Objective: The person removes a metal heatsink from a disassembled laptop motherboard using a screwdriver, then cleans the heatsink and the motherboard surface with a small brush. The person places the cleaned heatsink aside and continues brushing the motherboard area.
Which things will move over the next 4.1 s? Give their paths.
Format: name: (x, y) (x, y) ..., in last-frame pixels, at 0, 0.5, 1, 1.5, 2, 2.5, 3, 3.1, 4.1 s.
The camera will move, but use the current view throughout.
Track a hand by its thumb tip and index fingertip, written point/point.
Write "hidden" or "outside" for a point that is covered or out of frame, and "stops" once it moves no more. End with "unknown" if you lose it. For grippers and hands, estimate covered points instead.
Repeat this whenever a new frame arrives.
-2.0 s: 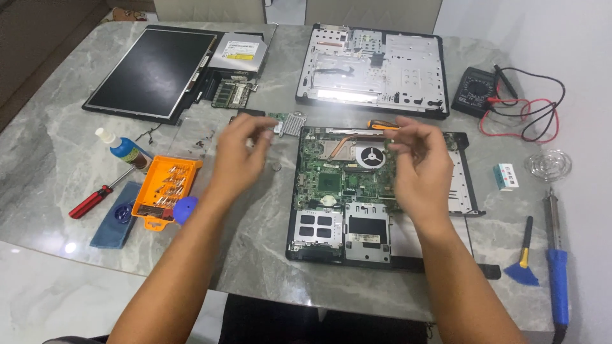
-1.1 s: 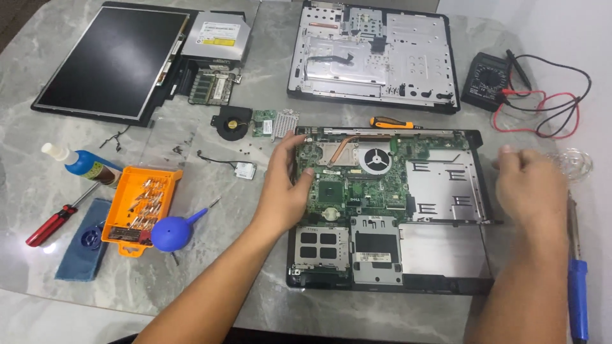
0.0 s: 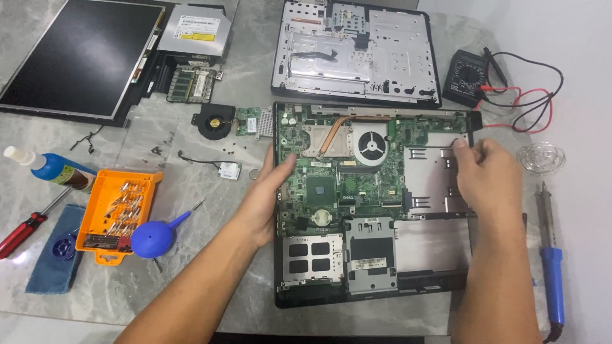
laptop base with green motherboard: (375, 201) (360, 153) (328, 117) (348, 105) (368, 92) (342, 76) (342, 64) (335, 68) (313, 67)
small brush with blue bristles: (522, 257) (522, 257) (522, 257) (522, 257) (522, 250) (523, 243) (544, 220) (519, 206) (336, 173)
left hand: (297, 156)/(272, 142) (243, 140)/(251, 151) (240, 162)/(232, 172) (253, 169)/(282, 174) (321, 217)/(332, 217) (321, 217)/(327, 214) (311, 208)/(315, 204) (312, 210)/(315, 207) (306, 192)/(290, 214)
right hand: (461, 141)/(474, 170) (508, 229)/(504, 227) (425, 232)/(429, 218) (425, 187)/(459, 157) (501, 145)/(516, 95) (510, 242)/(517, 228) (520, 236)/(513, 215) (474, 241)/(472, 220) (356, 202)/(356, 199)

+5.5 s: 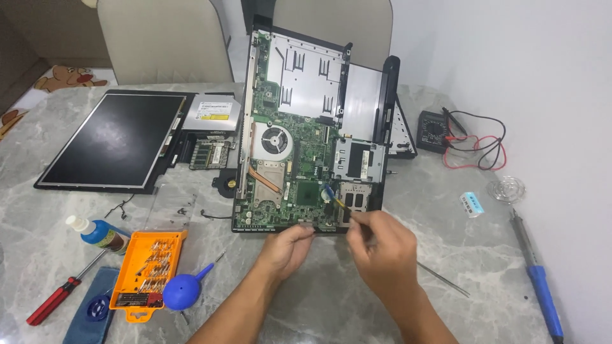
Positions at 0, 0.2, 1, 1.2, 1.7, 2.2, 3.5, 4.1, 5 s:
laptop base with green motherboard: (316, 137) (315, 137) (316, 137) (317, 137) (316, 130) (312, 123) (312, 121) (320, 129) (352, 147)
small brush with blue bristles: (344, 207) (344, 210) (360, 190) (350, 188) (353, 186) (351, 182) (353, 183) (451, 240) (462, 251)
left hand: (311, 231)/(316, 225) (312, 231)/(314, 226) (312, 238)/(304, 216) (310, 241)/(304, 217) (311, 229)/(305, 207) (315, 217)/(311, 184) (310, 221)/(306, 191) (303, 212)/(305, 211) (274, 190)/(296, 170)
right hand: (356, 221)/(356, 222) (355, 222)/(355, 225) (383, 183)/(379, 182) (358, 177)/(358, 175) (354, 182)/(354, 176) (349, 185)/(348, 182) (353, 181)/(357, 178) (442, 233)/(443, 217) (454, 163)/(433, 163)

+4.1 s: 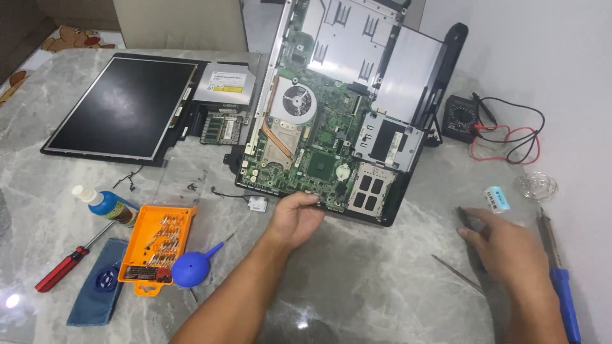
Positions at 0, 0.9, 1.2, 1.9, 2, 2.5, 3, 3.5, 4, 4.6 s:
laptop base with green motherboard: (342, 110) (377, 131) (389, 131) (401, 134) (401, 134) (377, 127) (348, 147) (332, 260) (362, 274) (377, 258)
small brush with blue bristles: (474, 239) (488, 252) (488, 252) (476, 256) (474, 257) (467, 259) (462, 209) (457, 166) (469, 175) (469, 175)
left hand: (317, 197)/(319, 196) (289, 173)/(313, 153) (299, 191)/(288, 171) (281, 167)/(276, 167) (275, 168)/(295, 161) (266, 167)/(278, 158) (212, 171)/(243, 157) (184, 276)/(230, 247) (247, 249)/(262, 250) (297, 231)/(288, 228)
right hand: (463, 230)/(465, 213) (490, 157)/(464, 155) (503, 170)/(480, 146) (518, 188)/(512, 192) (487, 204)/(500, 171) (461, 270)/(459, 257) (467, 215)/(475, 179) (451, 171)/(464, 171) (464, 300)/(472, 264) (455, 339)/(457, 320)

